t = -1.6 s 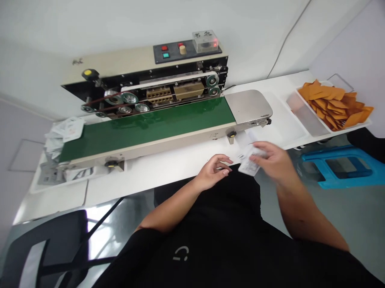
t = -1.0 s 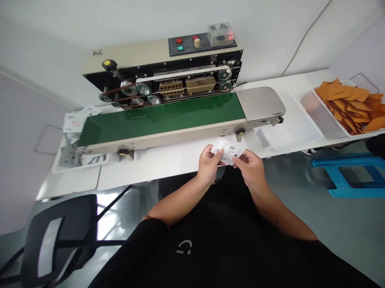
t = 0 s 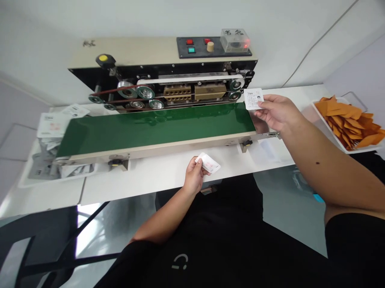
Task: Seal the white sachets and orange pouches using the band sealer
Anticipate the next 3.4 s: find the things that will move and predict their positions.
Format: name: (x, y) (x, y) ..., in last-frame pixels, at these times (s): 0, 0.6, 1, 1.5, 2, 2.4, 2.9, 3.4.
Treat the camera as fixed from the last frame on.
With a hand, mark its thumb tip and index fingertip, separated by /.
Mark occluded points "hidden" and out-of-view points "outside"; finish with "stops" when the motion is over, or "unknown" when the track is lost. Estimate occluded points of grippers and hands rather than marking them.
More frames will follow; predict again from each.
white sachet: (253, 98) (234, 99) (215, 101) stops
white sachet: (209, 163) (209, 164) (215, 164) (244, 140) (253, 95) (240, 97) (217, 101) (217, 101)
translucent white plastic bin: (274, 149) (274, 149) (274, 149) (274, 149) (274, 149) (274, 149) (274, 149) (302, 136)
left hand: (201, 159)/(202, 161) (201, 159)/(202, 163) (208, 158)/(209, 163) (213, 161)/(214, 162) (208, 163)/(209, 164) stops
right hand: (254, 105)/(255, 100) (244, 102)/(246, 99) (231, 165)/(229, 156) (245, 147)/(244, 147) (256, 102)/(257, 101) (245, 100)/(248, 101) unknown

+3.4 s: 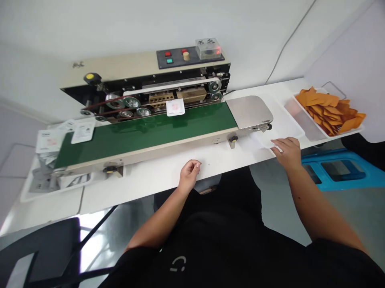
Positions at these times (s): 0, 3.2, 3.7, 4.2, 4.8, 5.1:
translucent white plastic bin: (281, 126) (269, 92) stops
white bin of orange pouches: (326, 114) hidden hidden (348, 171) (309, 152) (304, 141)
orange pouch: hidden (290, 127) (286, 125) (319, 133) hidden hidden
left hand: (199, 163)/(200, 165) (281, 132)/(287, 123) (292, 137)/(294, 129) (305, 142)/(311, 137) (316, 162)/(327, 155) (312, 160)/(320, 155)

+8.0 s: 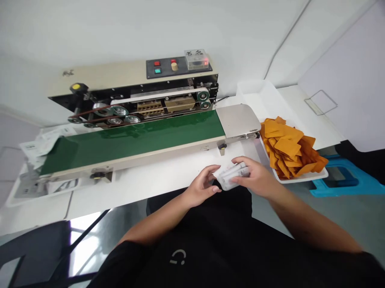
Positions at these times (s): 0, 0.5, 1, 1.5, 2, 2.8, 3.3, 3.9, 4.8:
white sachet: (232, 175) (212, 183) (201, 174) (199, 174) (215, 130) (203, 110) (60, 147) stops
white sachet: hidden hidden hidden (199, 183) (191, 180) (186, 178) (191, 176) (208, 173) (208, 178)
white sachet: hidden hidden (186, 167) (191, 173) (181, 173) (176, 173) (183, 174) (191, 175) (199, 189)
left hand: (218, 189)/(219, 169) (206, 174)/(207, 168) (192, 171)/(191, 164) (195, 175)/(201, 168) (185, 175)/(189, 172) (180, 174)/(186, 171) (188, 175)/(192, 171) (196, 177)/(197, 171) (204, 193)/(206, 189)
right hand: (231, 180)/(230, 165) (215, 175)/(220, 166) (207, 175)/(213, 172) (209, 171)/(214, 172) (224, 129)/(228, 126) (211, 110)/(213, 107) (204, 173)/(205, 164) (207, 175)/(210, 176) (205, 178)/(209, 178)

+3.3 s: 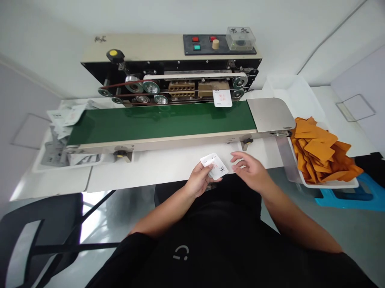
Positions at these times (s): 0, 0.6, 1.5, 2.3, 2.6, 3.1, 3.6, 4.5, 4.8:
white sachet: (215, 166) (235, 165) (237, 170) (259, 106) (254, 96) (242, 96) (219, 99) stops
white sachet: (208, 164) (218, 168) (229, 183) (215, 174) (211, 171) (209, 170) (212, 166) (224, 182) (220, 178)
left hand: (213, 164)/(214, 161) (223, 167)/(219, 162) (230, 184)/(232, 181) (219, 173)/(217, 171) (216, 171)/(214, 169) (215, 170)/(213, 168) (215, 164)/(212, 158) (223, 173)/(220, 159) (218, 172)/(215, 158)
right hand: (233, 164)/(232, 155) (233, 167)/(234, 168) (233, 170)/(235, 170) (257, 108)/(256, 111) (252, 98)/(254, 101) (250, 95)/(251, 99) (244, 160)/(242, 154) (221, 177)/(217, 174) (228, 168)/(228, 170)

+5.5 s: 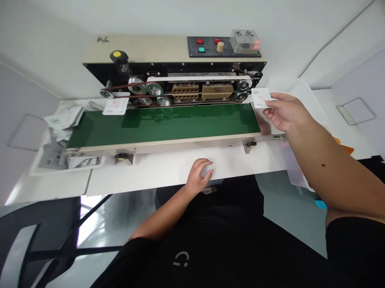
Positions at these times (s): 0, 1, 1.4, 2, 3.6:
white sachet: (260, 98) (230, 98) stops
right hand: (264, 105)/(265, 96) (370, 135)/outside (329, 164)/(335, 153) (316, 162)/(318, 154) (368, 160)/outside

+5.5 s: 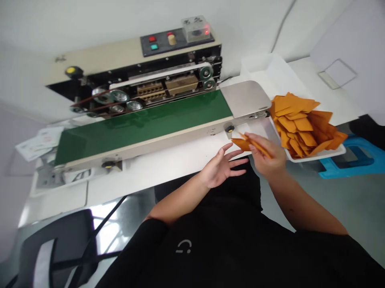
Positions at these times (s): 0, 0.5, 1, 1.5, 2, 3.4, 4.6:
stack of orange pouches: (248, 144) (212, 164) (212, 159) (208, 158) (203, 158) (196, 156) (200, 156)
orange pouch: hidden hidden hidden (226, 148) (224, 147) (221, 84) (166, 100)
left hand: (221, 148)/(234, 146) (207, 150)/(211, 146) (210, 154)/(208, 146) (209, 156)/(204, 149) (205, 157)/(200, 150) (196, 154)/(193, 150) (203, 156)/(195, 149)
right hand: (248, 150)/(246, 131) (213, 170)/(201, 160) (222, 163)/(211, 150) (230, 146)/(223, 137) (224, 145)/(231, 130) (222, 87)/(226, 82) (208, 159)/(209, 153)

